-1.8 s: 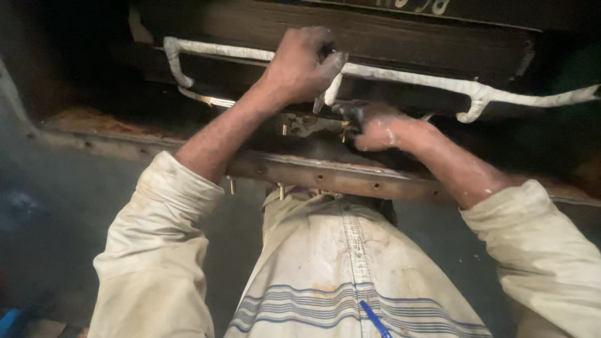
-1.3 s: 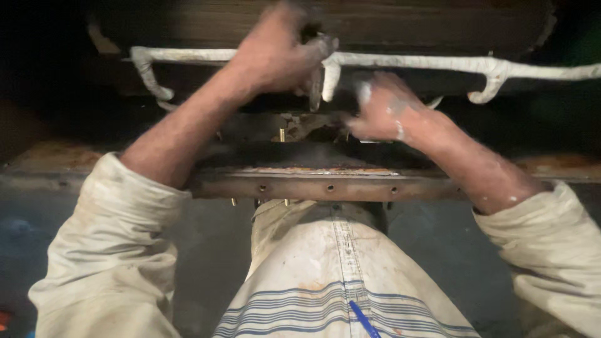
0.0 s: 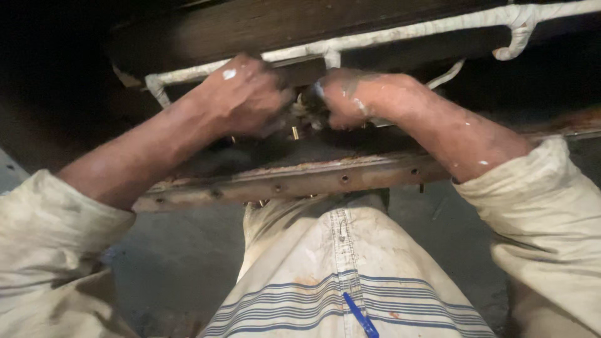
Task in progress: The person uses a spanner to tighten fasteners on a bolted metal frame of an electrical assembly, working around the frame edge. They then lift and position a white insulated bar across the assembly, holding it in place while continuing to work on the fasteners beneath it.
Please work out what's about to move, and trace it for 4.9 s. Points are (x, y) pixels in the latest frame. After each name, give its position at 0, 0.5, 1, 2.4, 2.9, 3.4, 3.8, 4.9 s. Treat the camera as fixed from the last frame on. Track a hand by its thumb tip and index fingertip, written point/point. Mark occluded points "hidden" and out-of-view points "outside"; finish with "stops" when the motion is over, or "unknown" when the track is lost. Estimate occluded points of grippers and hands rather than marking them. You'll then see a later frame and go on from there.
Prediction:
white tape-wrapped bar: (376, 38) (364, 36) (371, 37) (329, 39) (329, 39) (329, 39) (329, 39) hidden
flat metal lead with bare strands: (189, 122) (189, 122) (189, 122) (189, 122) (210, 109) (245, 95) (180, 118) hidden
brown wrapped lead wire: (300, 105) (298, 121) (299, 119) hidden hidden hidden hidden hidden
left hand: (281, 114)/(273, 100) (272, 135)/(262, 123) (269, 133)/(267, 120) (146, 118)/(128, 100) unknown
right hand: (334, 117)/(335, 106) (344, 95)/(326, 58) (350, 72)/(336, 35) (260, 126)/(249, 96) (248, 113)/(240, 89) (274, 91)/(287, 83) (200, 106)/(202, 93) unknown

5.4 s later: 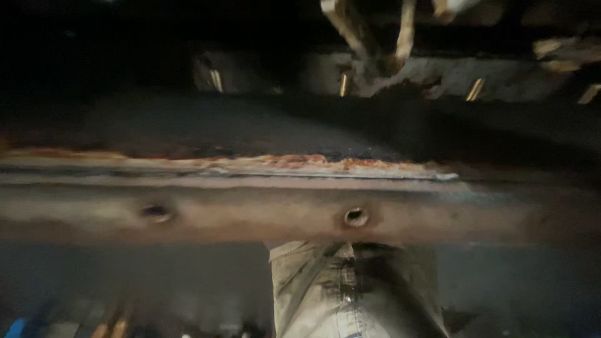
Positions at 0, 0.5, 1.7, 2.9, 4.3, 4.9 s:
flat metal lead with bare strands: hidden outside (64, 0) (234, 105) (252, 110) (253, 103)

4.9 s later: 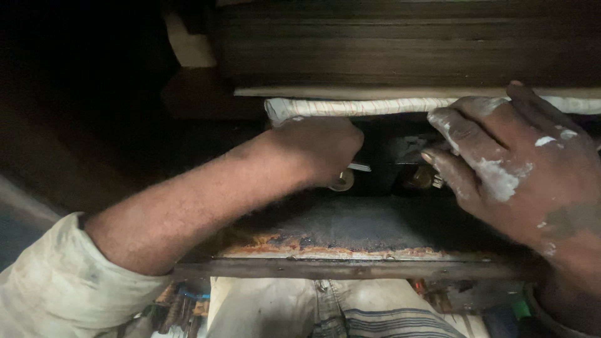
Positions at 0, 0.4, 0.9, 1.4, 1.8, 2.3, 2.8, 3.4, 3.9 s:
white tape-wrapped bar: (516, 105) (522, 106) (524, 102) (519, 106) (403, 107) (429, 106) (435, 104) (473, 109) (541, 125)
flat metal lead with bare strands: (355, 167) (360, 166) (360, 166) (362, 166) (362, 165) (365, 162) stops
left hand: (341, 173)/(340, 161) (340, 168)/(358, 159) (341, 170)/(356, 158) (342, 169)/(349, 161) (346, 172)/(353, 160) (346, 162)/(353, 156) (353, 163)/(355, 159) (349, 161)/(353, 159) (344, 160)/(349, 156)
right hand: (431, 164)/(442, 119) (433, 160)/(442, 116) (431, 160)/(440, 116) (431, 158)/(440, 113) (427, 151)/(430, 115) (431, 146)/(444, 108) (438, 148)/(451, 107) (438, 152)/(451, 109) (463, 124)/(476, 98)

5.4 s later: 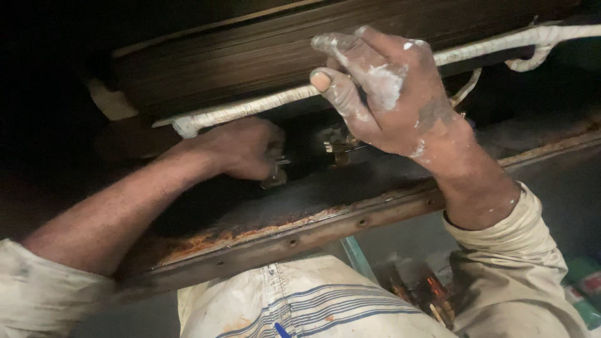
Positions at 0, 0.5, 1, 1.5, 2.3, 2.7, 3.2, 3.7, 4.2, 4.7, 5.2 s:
white tape-wrapped bar: (437, 58) (438, 57) (424, 60) (428, 59) (474, 54) (475, 49) (451, 46) (451, 46) (449, 48) (437, 48) (445, 49)
flat metal lead with bare strands: (281, 161) (281, 161) (279, 160) (281, 160) (275, 157) (275, 156) (276, 147) stops
left hand: (271, 171)/(269, 159) (272, 173)/(272, 156) (272, 175)/(267, 159) (265, 168)/(268, 156) (265, 160)/(267, 154) (260, 153)/(265, 149) (261, 147)/(263, 140) (260, 151)/(264, 141) (260, 149)/(263, 140) stops
right hand: (319, 80)/(328, 46) (317, 85)/(323, 48) (310, 86)/(322, 51) (313, 87)/(321, 50) (309, 91)/(325, 52) (306, 91)/(319, 51) (302, 81)/(307, 48) (299, 83)/(305, 53) (300, 90)/(302, 58) (301, 96)/(303, 66) (301, 106)/(300, 72)

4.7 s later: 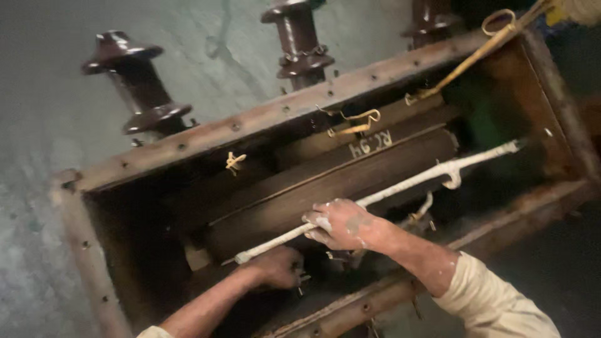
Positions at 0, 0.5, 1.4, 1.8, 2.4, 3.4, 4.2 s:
white tape-wrapped bar: (380, 195) (386, 194) (373, 205) (367, 208) (356, 218) (362, 221) (373, 192)
flat metal lead with bare strands: (303, 278) (304, 281) (303, 288) (303, 289) (318, 299) (313, 293) hidden
left hand: (293, 278)/(295, 273) (292, 279)/(294, 276) (312, 282)/(304, 290) (315, 279)/(309, 284) (319, 291)/(316, 292) (318, 286)/(312, 290) (288, 238)/(279, 235)
right hand: (310, 236)/(308, 220) (311, 241)/(307, 223) (313, 246)/(309, 226) (318, 246)/(314, 226) (323, 251)/(315, 231) (331, 251)/(322, 229) (320, 180)/(321, 164)

